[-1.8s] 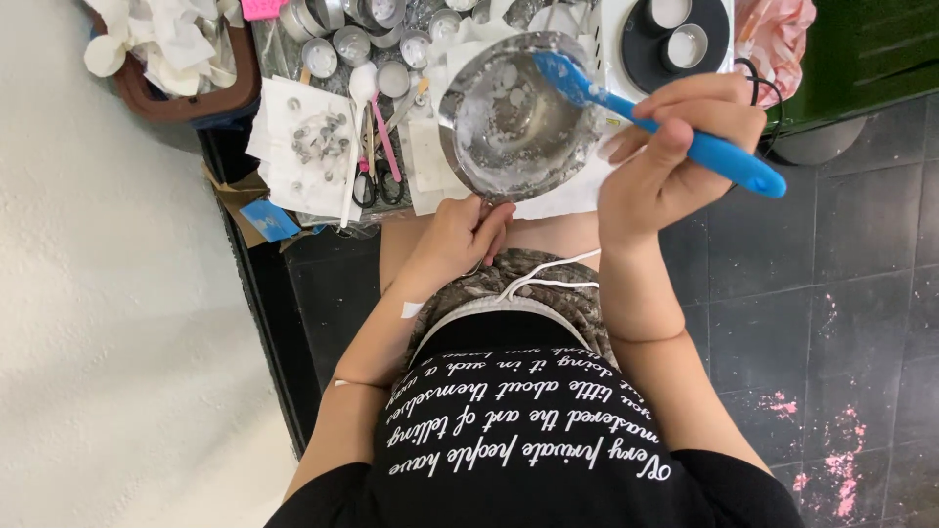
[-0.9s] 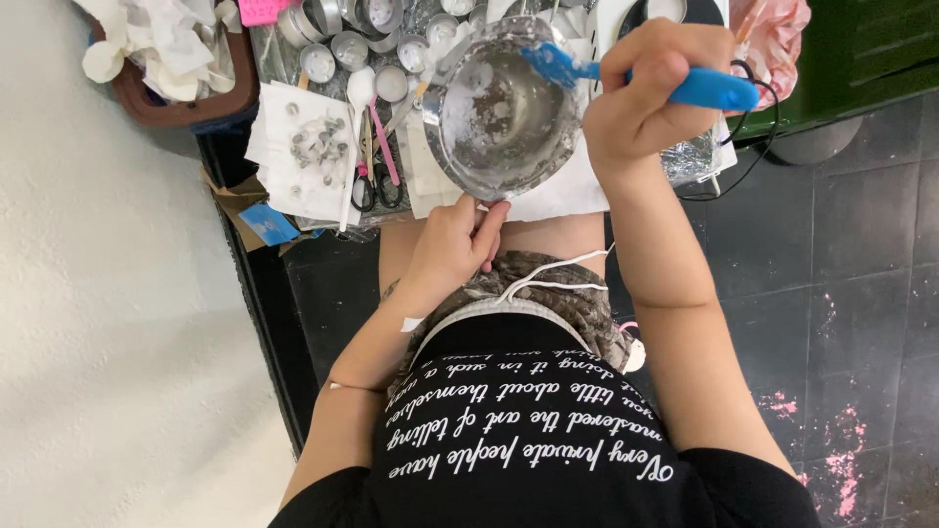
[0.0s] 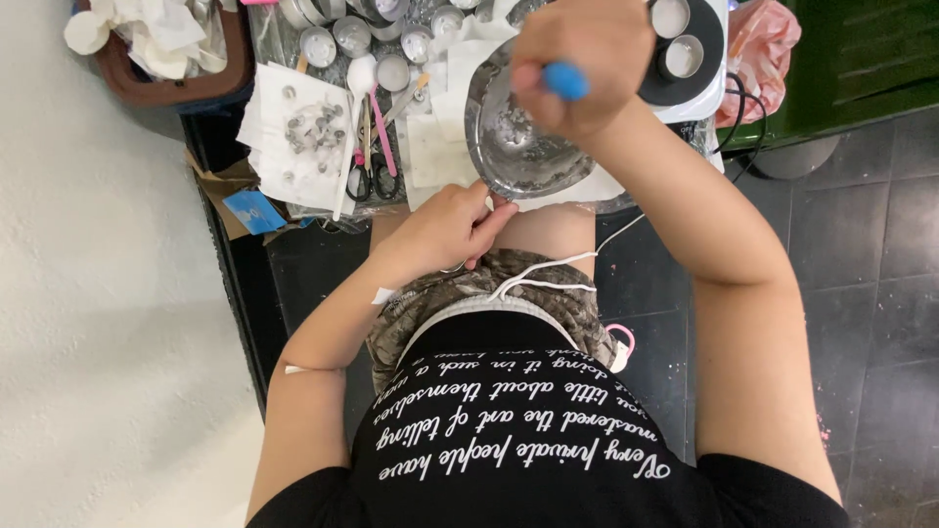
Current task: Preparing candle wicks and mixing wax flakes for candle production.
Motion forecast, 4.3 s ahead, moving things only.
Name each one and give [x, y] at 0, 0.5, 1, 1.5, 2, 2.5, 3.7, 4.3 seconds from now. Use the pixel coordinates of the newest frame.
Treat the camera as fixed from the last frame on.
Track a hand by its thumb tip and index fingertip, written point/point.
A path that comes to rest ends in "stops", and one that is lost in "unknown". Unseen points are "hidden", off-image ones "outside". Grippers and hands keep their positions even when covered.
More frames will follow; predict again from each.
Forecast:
metal wax melting pot: [531, 117] [524, 95] [507, 100] [506, 92] [500, 95] [505, 89] [513, 109] [523, 120]
blue silicone spatula: [550, 82] [545, 99] [642, 114] [593, 167] [589, 163] [575, 172] [639, 118] [584, 40]
left hand: [513, 210]/[498, 216] [510, 193]/[494, 193] [494, 199]/[475, 199] [511, 191]/[489, 201] [504, 197]/[484, 207] [491, 195]/[459, 212] [491, 207]/[456, 220] [500, 213]/[479, 220]
right hand: [509, 63]/[523, 60] [524, 124]/[526, 102] [633, 170]/[654, 156] [647, 190]/[639, 175] [649, 201]/[632, 173] [621, 216]/[604, 180] [687, 156]/[663, 127] [636, 24]/[594, 33]

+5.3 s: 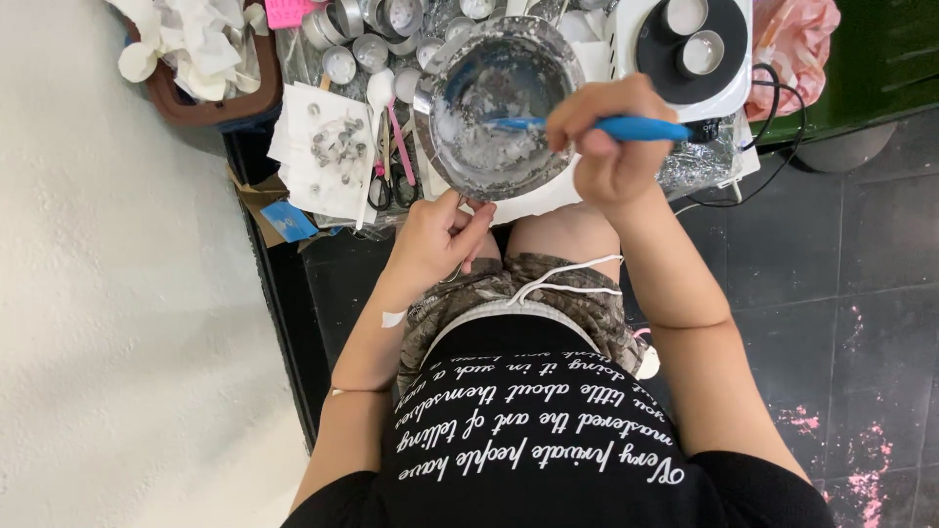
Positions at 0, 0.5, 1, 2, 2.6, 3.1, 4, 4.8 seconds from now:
metal wax melting pot: [503, 109] [510, 123] [498, 116] [516, 132] [502, 124] [515, 110] [506, 109] [506, 110]
blue silicone spatula: [587, 128] [570, 88] [530, 146] [531, 169] [537, 210] [562, 243] [570, 171] [575, 178]
left hand: [494, 212]/[477, 224] [497, 220]/[474, 231] [485, 210]/[467, 220] [495, 224]/[475, 230] [493, 221]/[466, 231] [500, 214]/[472, 226] [490, 211]/[455, 227] [485, 203]/[453, 223]
right hand: [617, 139]/[591, 114] [595, 108]/[569, 87] [565, 165]/[538, 145] [569, 211]/[533, 175] [587, 266]/[552, 222] [603, 349]/[578, 268] [618, 211]/[584, 174] [590, 226]/[575, 187]

